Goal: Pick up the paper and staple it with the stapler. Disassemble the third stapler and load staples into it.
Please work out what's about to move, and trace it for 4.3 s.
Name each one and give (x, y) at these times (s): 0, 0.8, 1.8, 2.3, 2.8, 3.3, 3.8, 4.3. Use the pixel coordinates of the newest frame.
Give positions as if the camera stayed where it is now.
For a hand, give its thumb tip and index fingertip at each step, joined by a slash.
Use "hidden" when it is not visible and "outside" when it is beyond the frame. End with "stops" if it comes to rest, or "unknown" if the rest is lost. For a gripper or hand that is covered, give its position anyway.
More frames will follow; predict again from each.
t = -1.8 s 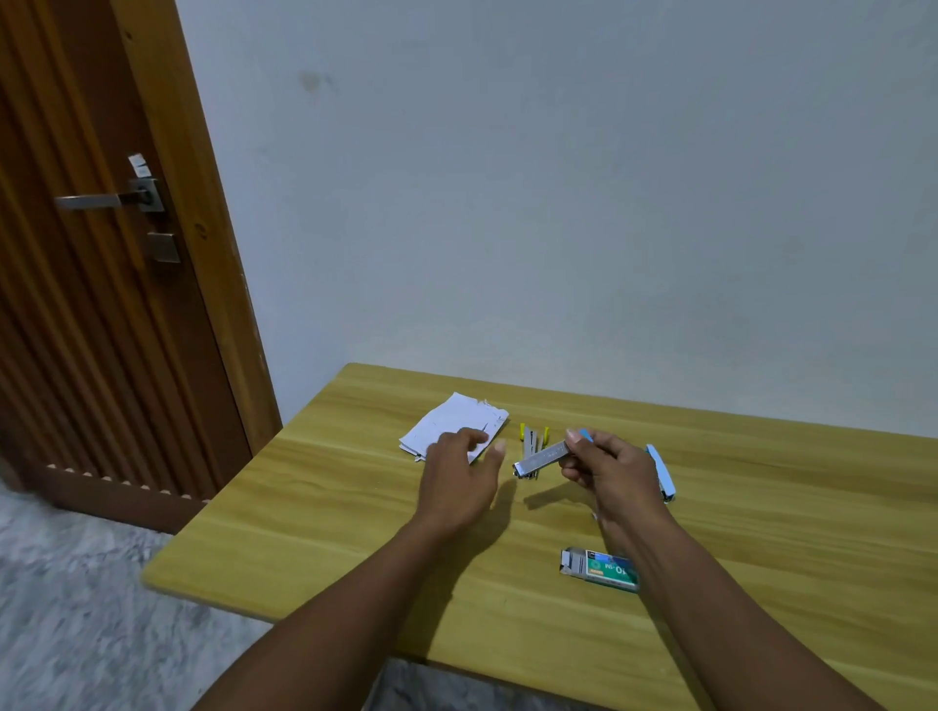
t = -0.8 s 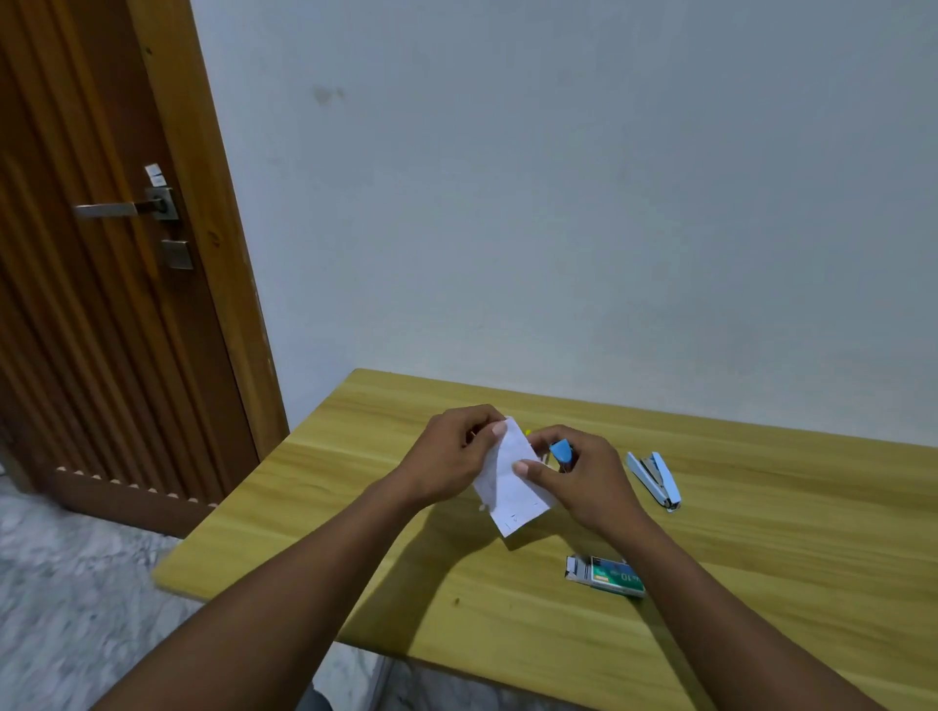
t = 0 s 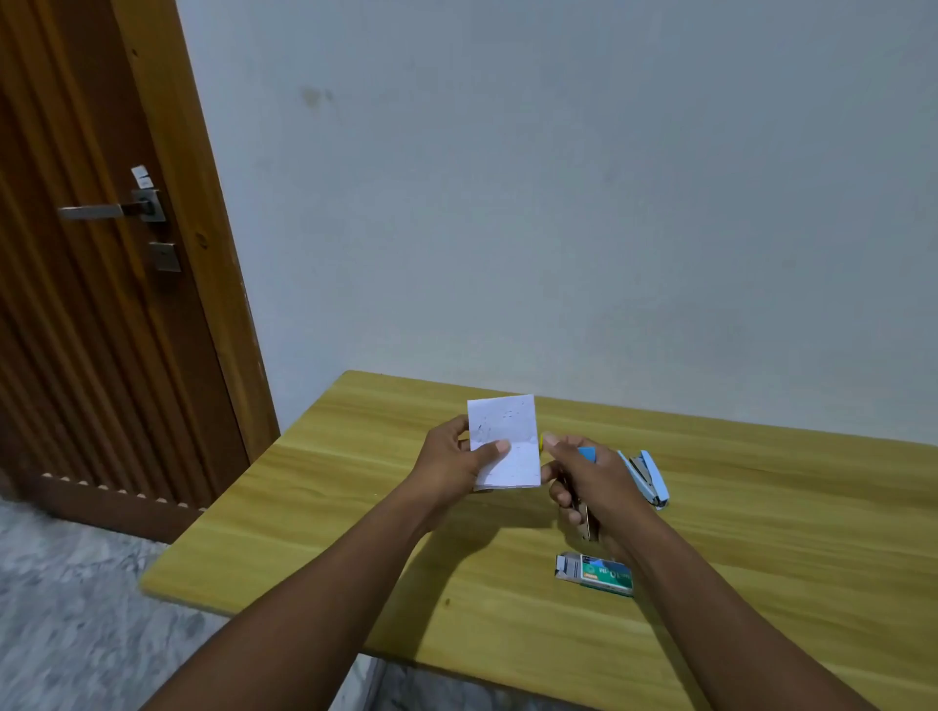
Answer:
folded white paper: (504, 441) (525, 459) (466, 467) stops
metal stapler with blue tips: (583, 491) (566, 516) (577, 462) (584, 468) (584, 468) hidden hidden hidden
light blue stapler: (648, 478) (648, 478) (648, 478) (627, 462) (555, 427) (540, 449) (547, 455) (553, 461)
left hand: (509, 446)/(498, 423) (524, 460)/(521, 445) (460, 463)/(426, 460) (452, 454)/(434, 465) (530, 407)/(536, 420) (528, 433)/(525, 432) (547, 478)/(543, 445) (544, 471)/(562, 437)
right hand: (546, 438)/(540, 450) (519, 477)/(518, 484) (573, 467)/(596, 456) (635, 478)/(648, 465) (567, 424)/(551, 421) (557, 426)/(553, 431) (570, 445)/(558, 434) (579, 438)/(557, 437)

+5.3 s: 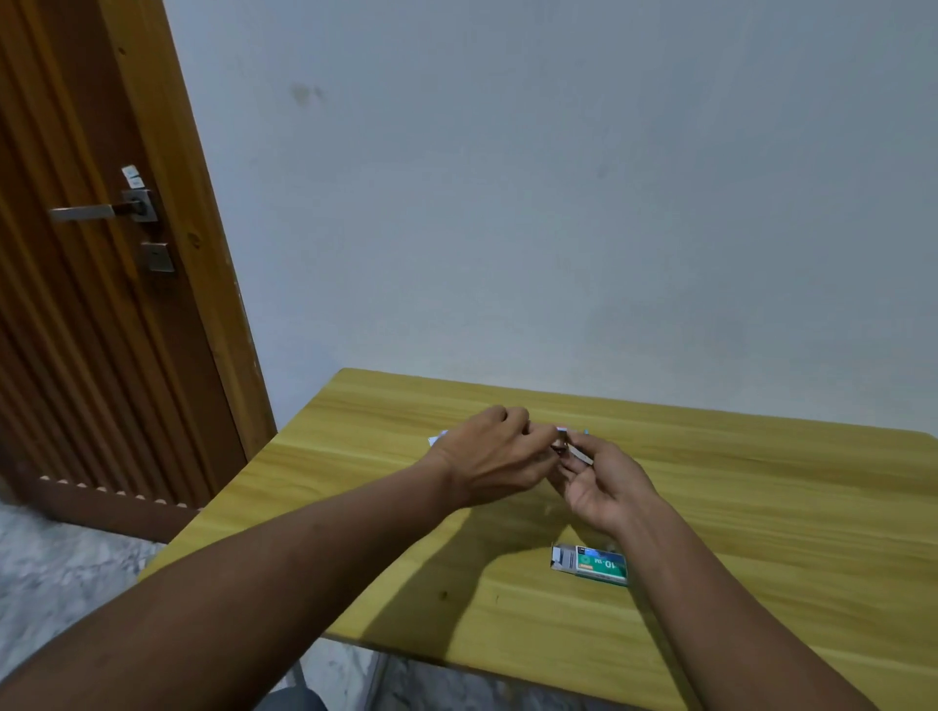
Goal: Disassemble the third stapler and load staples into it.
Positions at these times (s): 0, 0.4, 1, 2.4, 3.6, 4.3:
light blue stapler: (566, 444) (559, 420) (544, 423) (557, 427) (547, 429) (551, 420)
left hand: (526, 444)/(524, 452) (514, 411)/(520, 424) (512, 431)/(525, 412) (517, 439)/(540, 415) (513, 453)/(536, 430) (517, 432)/(520, 436)
right hand: (561, 435)/(549, 429) (567, 413)/(559, 403) (559, 427)/(553, 425) (569, 429)/(558, 431) (557, 437)/(556, 429) (563, 428)/(559, 430)

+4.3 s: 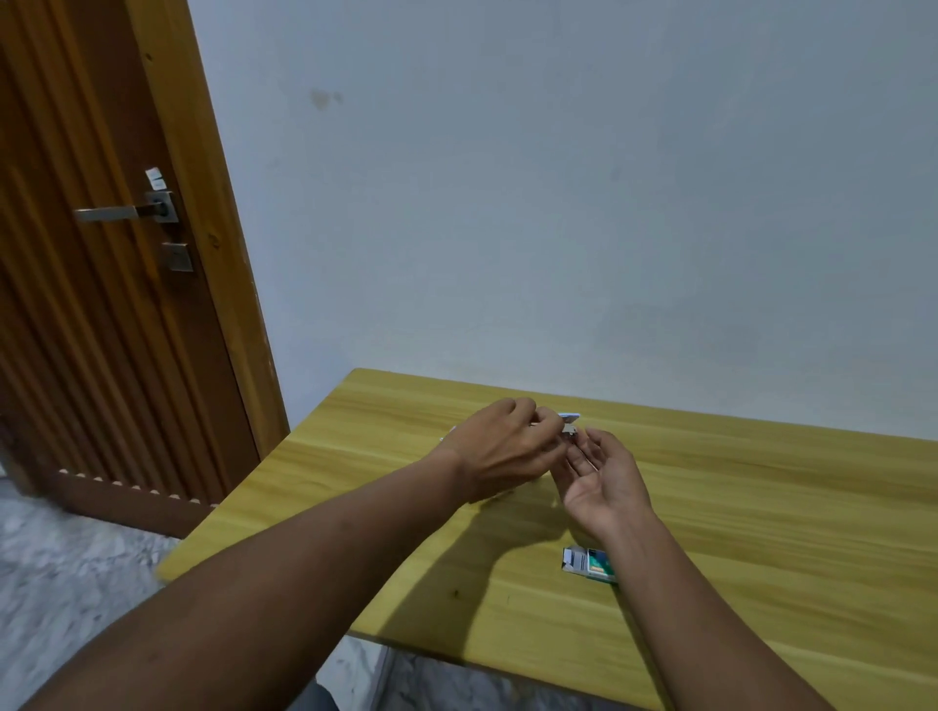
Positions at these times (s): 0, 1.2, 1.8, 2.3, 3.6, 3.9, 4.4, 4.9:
light blue stapler: (564, 422) (537, 436) (537, 475) (538, 482) (548, 495) stops
small strip of staples: hidden hidden hidden hidden (570, 485) (552, 496) stops
left hand: (530, 434)/(532, 438) (507, 456)/(530, 429) (508, 484)/(511, 478) (513, 489)/(514, 484) (518, 504)/(524, 500) (528, 507)/(533, 503) stops
right hand: (575, 430)/(571, 433) (588, 467)/(584, 465) (586, 544)/(578, 556) (580, 550)/(582, 557) (572, 485)/(569, 478) (556, 496)/(555, 492) stops

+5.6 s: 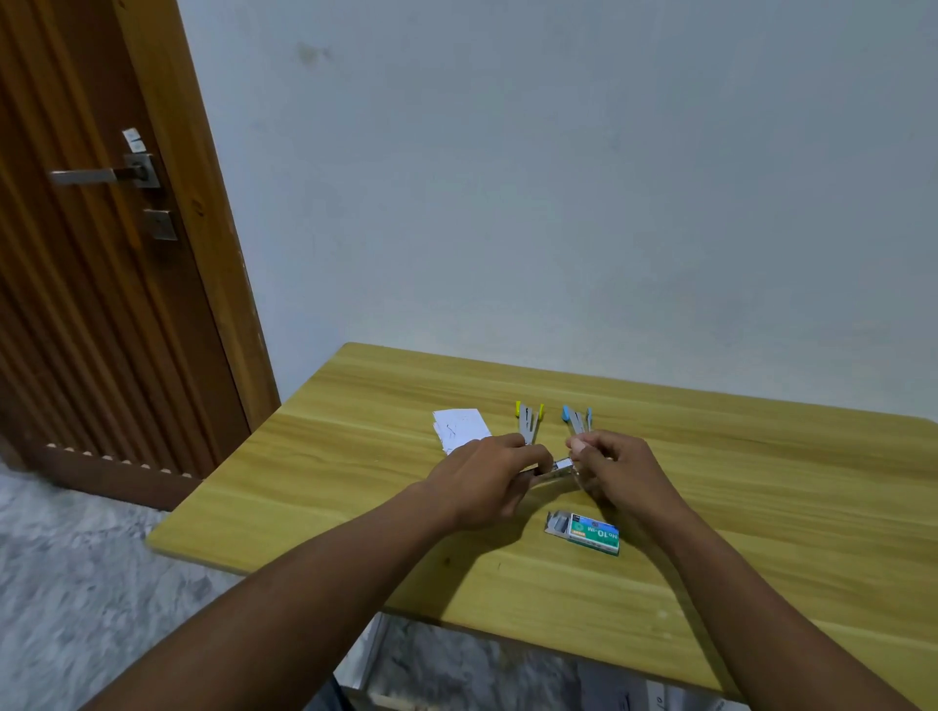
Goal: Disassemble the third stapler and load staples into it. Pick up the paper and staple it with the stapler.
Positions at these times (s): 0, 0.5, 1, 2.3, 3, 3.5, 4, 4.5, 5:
folded white paper: (462, 430) (462, 430) (462, 430) (511, 432) (521, 442) (508, 460) (493, 470) (500, 480) (486, 448)
light blue stapler: (554, 471) (545, 452) (545, 438) (582, 466) (596, 472) (610, 467) (593, 494) (586, 500) (614, 451)
left hand: (533, 475)/(550, 467) (528, 461)/(516, 441) (552, 455)/(537, 437) (508, 418)/(505, 418) (523, 411)/(526, 407) (524, 439)/(522, 443) (522, 459)/(513, 451) (532, 469)/(525, 459) (473, 423)/(481, 430)
right hand: (575, 443)/(563, 448) (595, 432)/(592, 440) (569, 410)/(564, 416) (540, 431)/(539, 424) (549, 429)/(552, 437) (571, 422)/(568, 450) (540, 471)/(549, 494) (527, 484)/(543, 500) (593, 431)/(606, 450)

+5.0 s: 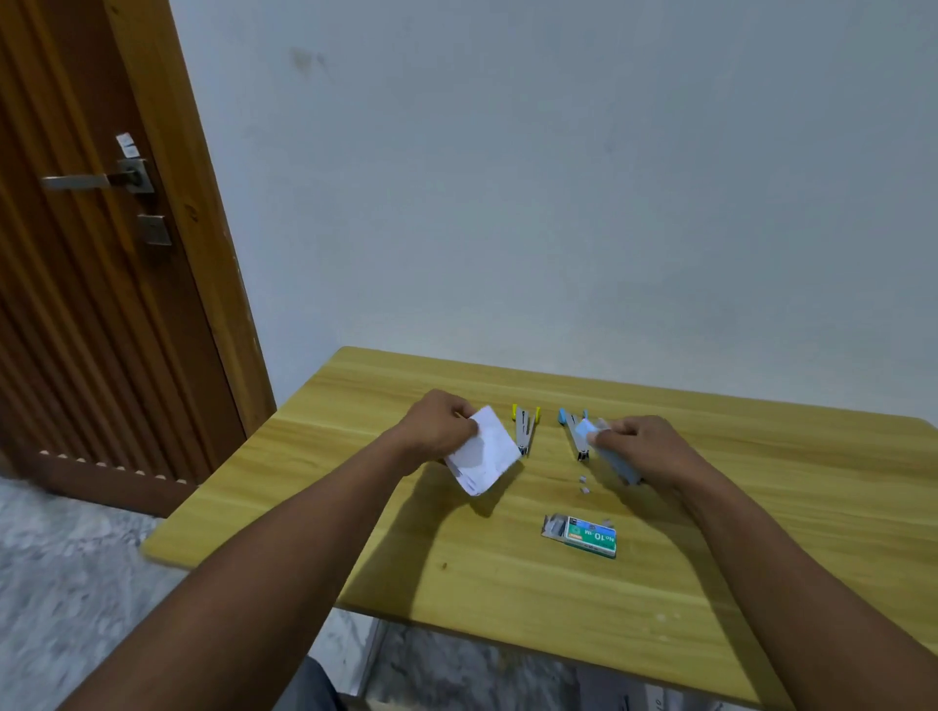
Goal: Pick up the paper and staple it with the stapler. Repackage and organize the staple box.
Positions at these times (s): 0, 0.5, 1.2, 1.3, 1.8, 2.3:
light blue stapler: (610, 453) (627, 441) (625, 454) stops
left hand: (469, 427)/(477, 434) (463, 421)/(437, 417) (553, 536)/(553, 518) (555, 535)/(557, 517) (555, 532)/(553, 524) (559, 532)/(551, 523)
right hand: (589, 434)/(602, 453) (606, 428)/(631, 432) (579, 550)/(577, 527) (576, 549)/(573, 527) stops

